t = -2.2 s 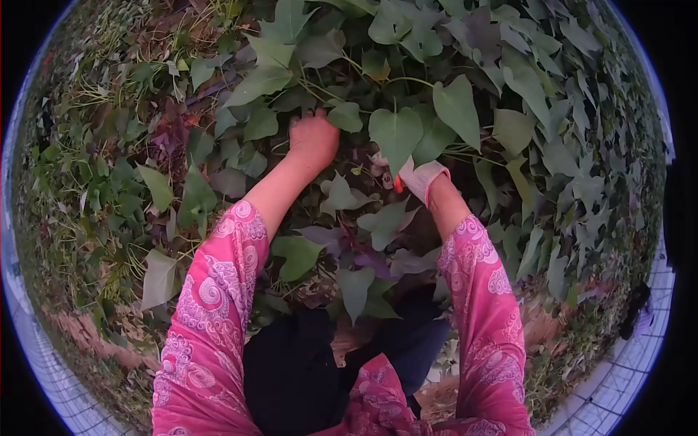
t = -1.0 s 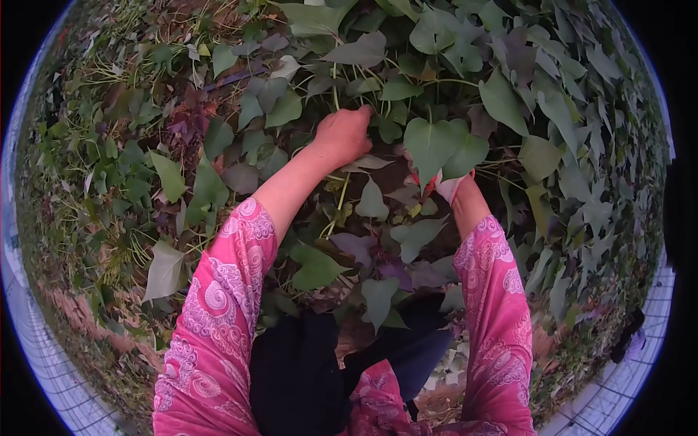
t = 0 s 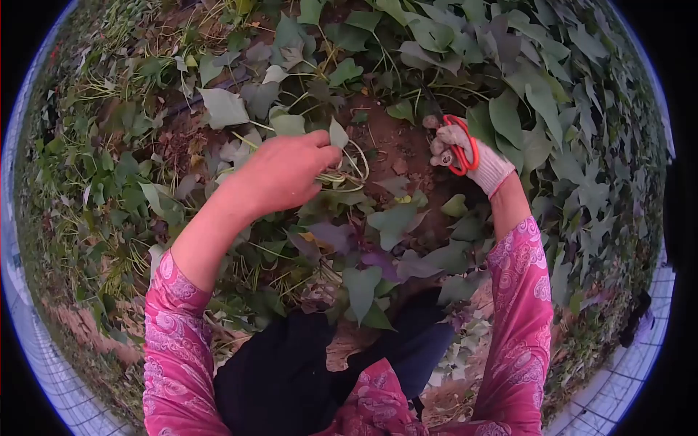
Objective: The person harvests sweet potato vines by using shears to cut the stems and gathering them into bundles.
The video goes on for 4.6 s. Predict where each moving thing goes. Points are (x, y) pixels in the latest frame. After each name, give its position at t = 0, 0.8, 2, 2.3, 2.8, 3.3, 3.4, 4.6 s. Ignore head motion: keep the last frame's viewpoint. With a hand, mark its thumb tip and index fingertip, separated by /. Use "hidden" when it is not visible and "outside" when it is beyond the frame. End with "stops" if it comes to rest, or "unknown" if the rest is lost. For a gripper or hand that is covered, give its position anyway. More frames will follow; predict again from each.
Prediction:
orange-handled shears: (449, 131) (384, 171) (375, 125) (329, 151) (318, 133) (302, 132) (301, 132) (501, 273)
bunch of sweet potato vine cuttings: (292, 147) (242, 168) (184, 179) (240, 170) (211, 124) (211, 133) (212, 133) (463, 259)
left hand: (308, 180)/(323, 158) (307, 160)/(317, 149) (217, 196)/(226, 172) (283, 178)/(287, 168) (209, 144)/(203, 132) (216, 150)/(208, 137) (215, 150)/(208, 138) (455, 270)/(476, 248)
right hand: (442, 127)/(436, 136) (382, 189)/(383, 193) (361, 121)/(357, 124) (324, 157)/(328, 157) (310, 144)/(313, 147) (293, 143)/(295, 146) (292, 144)/(293, 145) (480, 281)/(505, 251)

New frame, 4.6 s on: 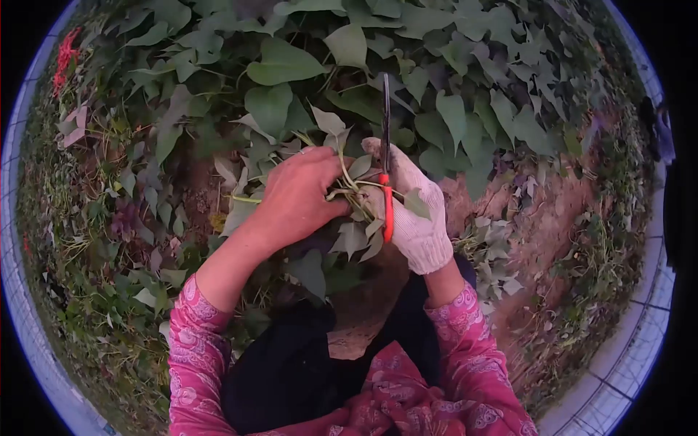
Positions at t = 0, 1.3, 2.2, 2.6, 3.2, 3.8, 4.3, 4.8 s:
orange-handled shears: (386, 169) (562, 307) (530, 260) (467, 230) (444, 207) (373, 130) (411, 110) (334, 83)
bunch of sweet potato vine cuttings: (333, 185) (473, 268) hidden hidden hidden hidden hidden hidden
left hand: (341, 200)/(347, 166) (466, 276)/(455, 265) (357, 79)/(379, 69) (371, 92)/(389, 70) (261, 85)/(264, 62) (301, 107)/(307, 94) (292, 41)/(302, 31) (255, 52)/(256, 49)
right hand: (364, 193)/(372, 146) (561, 298)/(561, 294) (522, 263)/(527, 249) (461, 242)/(464, 227) (437, 228)/(427, 194) (358, 116)/(360, 120) (410, 91)/(402, 97) (323, 70)/(322, 79)

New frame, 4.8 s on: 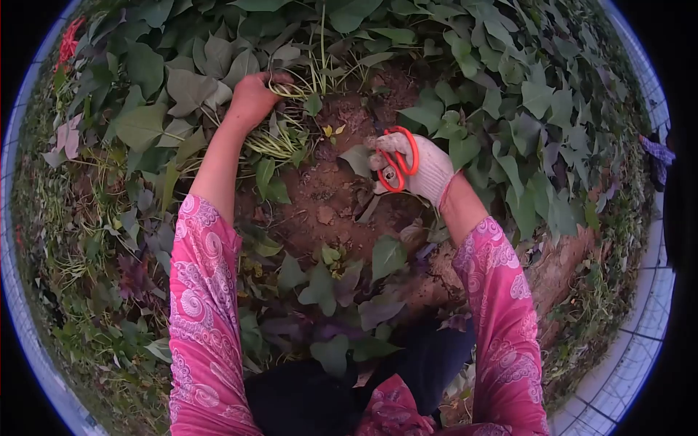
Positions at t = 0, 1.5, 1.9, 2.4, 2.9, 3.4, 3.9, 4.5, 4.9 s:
orange-handled shears: (393, 156) (359, 174) (373, 176) (362, 169) (359, 167) (357, 176) (359, 166) (364, 162) (345, 162)
bunch of sweet potato vine cuttings: (256, 93) (265, 166) (273, 194) (276, 177) (286, 175) (299, 196) (242, 287) (233, 198) (244, 218)
left hand: (291, 90)/(291, 84) (242, 147)/(211, 86) (302, 174)/(298, 158) (302, 161)/(294, 149) (306, 143)/(295, 133) (319, 178)/(314, 164) (225, 270)/(200, 256) (283, 189)/(283, 186) (299, 217)/(298, 199)
right hand: (382, 138)/(377, 146) (349, 186)/(347, 188) (354, 168)/(357, 179) (348, 161)/(344, 166) (348, 157)/(344, 162) (348, 169)/(353, 179) (351, 179)/(344, 171) (350, 148)/(345, 154) (332, 147)/(324, 157)

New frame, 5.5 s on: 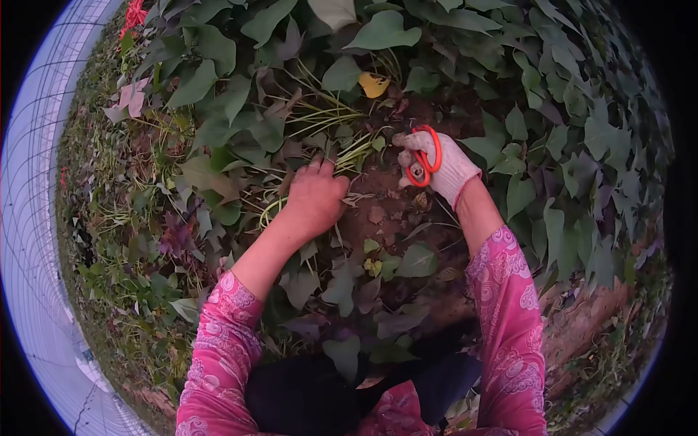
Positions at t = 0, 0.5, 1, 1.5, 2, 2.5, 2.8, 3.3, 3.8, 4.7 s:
orange-handled shears: (420, 153) (393, 186) (366, 173) (350, 172) (352, 177) (345, 172) (365, 183) (380, 205) (392, 219) outside
bunch of sweet potato vine cuttings: (284, 196) (310, 207) (294, 205) (296, 167) (290, 170) (290, 175) (256, 183) (230, 279) (288, 249) (348, 180)
left hand: (336, 204)/(338, 186) (351, 202)/(355, 175) (314, 194)/(312, 177) (309, 117)/(317, 111) (297, 133)/(301, 111) (303, 125)/(316, 105) (249, 163)/(242, 147) (228, 309)/(222, 294) (321, 244)/(321, 228) (401, 132)/(395, 127)
right hand: (403, 139)/(396, 144) (380, 193)/(385, 200) (352, 160)/(343, 169) (345, 156)/(335, 163) (346, 161)/(334, 168) (341, 155)/(321, 162) (360, 169)/(343, 176) (371, 197)/(369, 204) (383, 216)/(378, 220) (517, 435)/(518, 425)

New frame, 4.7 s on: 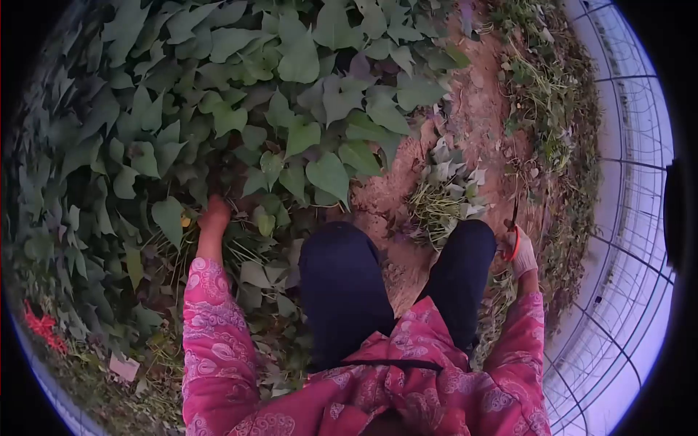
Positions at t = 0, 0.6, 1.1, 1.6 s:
orange-handled shears: (514, 234) (459, 110) (326, 143) (344, 111)
bunch of sweet potato vine cuttings: (240, 253) (231, 253) (321, 148) (263, 171)
left hand: (224, 200)/(219, 197) (225, 202)/(213, 198) (318, 142)/(316, 92) (243, 143)/(238, 139)
right hand: (508, 233)/(503, 224) (459, 117)/(455, 112) (323, 137)/(315, 132) (341, 117)/(333, 116)

